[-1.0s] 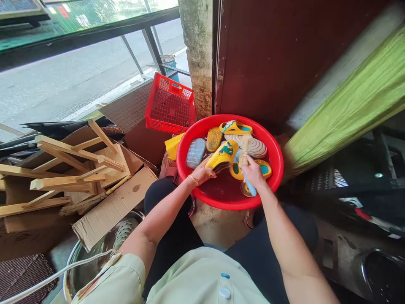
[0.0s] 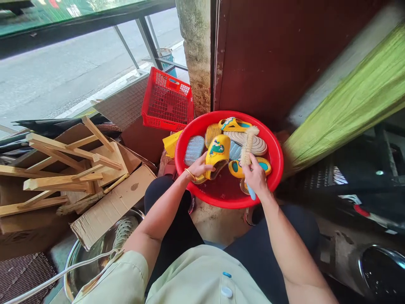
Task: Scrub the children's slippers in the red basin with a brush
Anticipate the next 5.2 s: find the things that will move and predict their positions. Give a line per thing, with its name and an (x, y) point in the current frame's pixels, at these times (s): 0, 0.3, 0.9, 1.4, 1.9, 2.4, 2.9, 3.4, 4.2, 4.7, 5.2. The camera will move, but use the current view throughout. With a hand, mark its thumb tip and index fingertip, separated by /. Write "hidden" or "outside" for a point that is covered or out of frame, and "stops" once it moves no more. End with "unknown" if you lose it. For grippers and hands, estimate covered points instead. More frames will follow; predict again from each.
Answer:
scrub brush with blue handle: (232, 166) (228, 163) (231, 177) (232, 174) (244, 163) (237, 164) (238, 166) (235, 166) (242, 165) (245, 156) (236, 170)
yellow dinosaur slipper: (215, 157) (213, 162) (230, 184) stops
light blue child's clog: (194, 149) (194, 149) (196, 149) (198, 151) (215, 152) (219, 159) (215, 156) (218, 154) (223, 150) (223, 162) (220, 172)
left hand: (215, 168)/(217, 159) (215, 167)/(212, 162) (206, 158)/(202, 150) (203, 156)/(193, 145) (213, 158)/(212, 145) (217, 164)/(219, 154) (210, 154)/(217, 154) unknown

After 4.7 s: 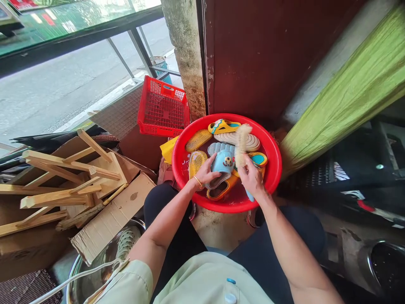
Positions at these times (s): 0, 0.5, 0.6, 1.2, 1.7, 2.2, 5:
scrub brush with blue handle: (243, 159) (235, 173) (242, 171) (236, 166) (230, 168) (231, 162) (232, 173)
light blue child's clog: (221, 166) (228, 162) stops
light blue child's clog: (220, 149) (220, 149) (228, 149) (227, 149) (218, 155) (208, 153) (214, 158)
left hand: (221, 175)/(218, 154) (221, 165)/(217, 160) (219, 153)/(215, 146) (218, 157)/(218, 149) (208, 162)/(208, 155) (200, 153)/(201, 153) (209, 155)/(207, 165)
right hand: (239, 169)/(241, 154) (235, 181)/(231, 169) (241, 177)/(238, 164) (238, 175)/(234, 160) (232, 177)/(228, 163) (230, 173)/(230, 159) (233, 180)/(228, 168)

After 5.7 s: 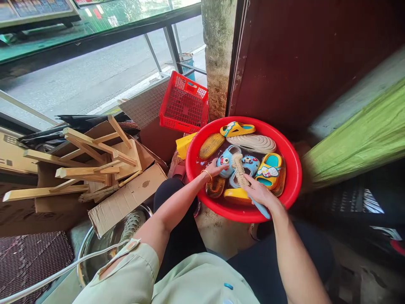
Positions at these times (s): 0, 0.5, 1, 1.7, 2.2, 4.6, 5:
scrub brush with blue handle: (244, 181) (244, 181) (244, 180) (254, 175) (254, 176) (241, 184) (258, 187)
yellow and teal cartoon slipper: (238, 129) (238, 129) (238, 129) (239, 133) (240, 136) (237, 167) (236, 180)
right hand: (243, 186)/(242, 174) (244, 186)/(241, 175) (244, 186)/(242, 174) (251, 179)/(250, 169) (253, 181)/(251, 171) (244, 195)/(240, 177) (259, 196)/(256, 180)

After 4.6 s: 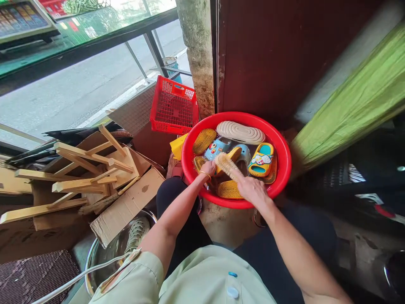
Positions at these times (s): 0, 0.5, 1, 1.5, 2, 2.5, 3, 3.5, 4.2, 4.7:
scrub brush with blue handle: (235, 174) (252, 174) (253, 178) (252, 179) (255, 181) (254, 157) (247, 161) (246, 161) (253, 153) (255, 153)
yellow and teal cartoon slipper: (229, 158) (230, 169) (237, 169) stops
cream white clog: (240, 133) (240, 133) (243, 127) (245, 121) (218, 122) (237, 155) (227, 163) (225, 161) (226, 154) (229, 150)
right hand: (240, 183)/(234, 167) (253, 182)/(249, 169) (257, 185)/(251, 173) (258, 188)/(251, 174) (253, 183)/(250, 173) (254, 168)/(256, 154) (247, 170)/(246, 157) (247, 174)/(244, 160) (250, 166)/(252, 153) (253, 163)/(257, 151)

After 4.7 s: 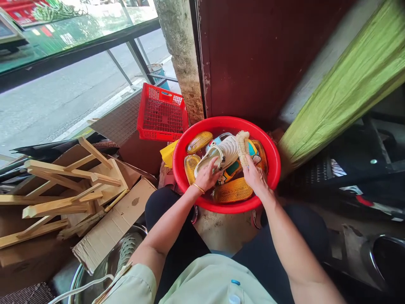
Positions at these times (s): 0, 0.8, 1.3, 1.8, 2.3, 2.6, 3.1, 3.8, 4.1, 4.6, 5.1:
scrub brush with blue handle: (245, 156) (237, 158) (237, 164) (241, 156) (224, 172) (240, 166) (236, 177) (239, 194) (254, 176) (247, 175) (245, 179)
cream white clog: (219, 156) (216, 162) (218, 166) (221, 157) (225, 155) (224, 153) (224, 153) (221, 151) stops
left hand: (219, 173)/(216, 158) (219, 184)/(226, 176) (208, 169)/(206, 165) (211, 170)/(208, 154) (216, 174)/(206, 155) (218, 172)/(214, 164) (221, 175)/(215, 168) (207, 164)/(206, 157) (206, 169)/(206, 166) unknown
right hand: (244, 166)/(247, 154) (238, 170)/(236, 159) (239, 172)/(238, 162) (241, 170)/(239, 157) (233, 182)/(226, 168) (240, 175)/(238, 163) (232, 173)/(229, 169) (235, 200)/(231, 189) (250, 182)/(249, 171) (246, 180)/(243, 168) (243, 182)/(239, 174)

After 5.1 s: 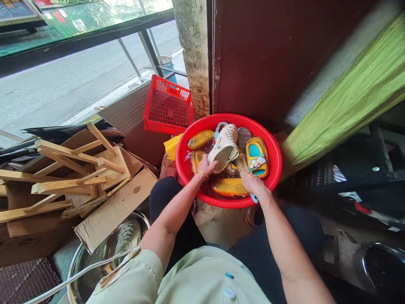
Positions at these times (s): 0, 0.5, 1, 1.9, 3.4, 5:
scrub brush with blue handle: (247, 177) (241, 182) (250, 178) (271, 166) (261, 172) (234, 161)
yellow and teal cartoon slipper: (235, 165) (235, 165) (235, 165) (235, 165) (235, 165) (221, 171)
left hand: (217, 162)/(211, 157) (206, 150)/(208, 150) (206, 155)/(208, 157) (198, 150)/(197, 150) (228, 191)/(231, 178) (227, 171)/(229, 164)
right hand: (245, 180)/(241, 172) (239, 184)/(236, 175) (249, 183)/(246, 174) (267, 173)/(269, 163) (259, 176)/(260, 168) (240, 175)/(234, 163)

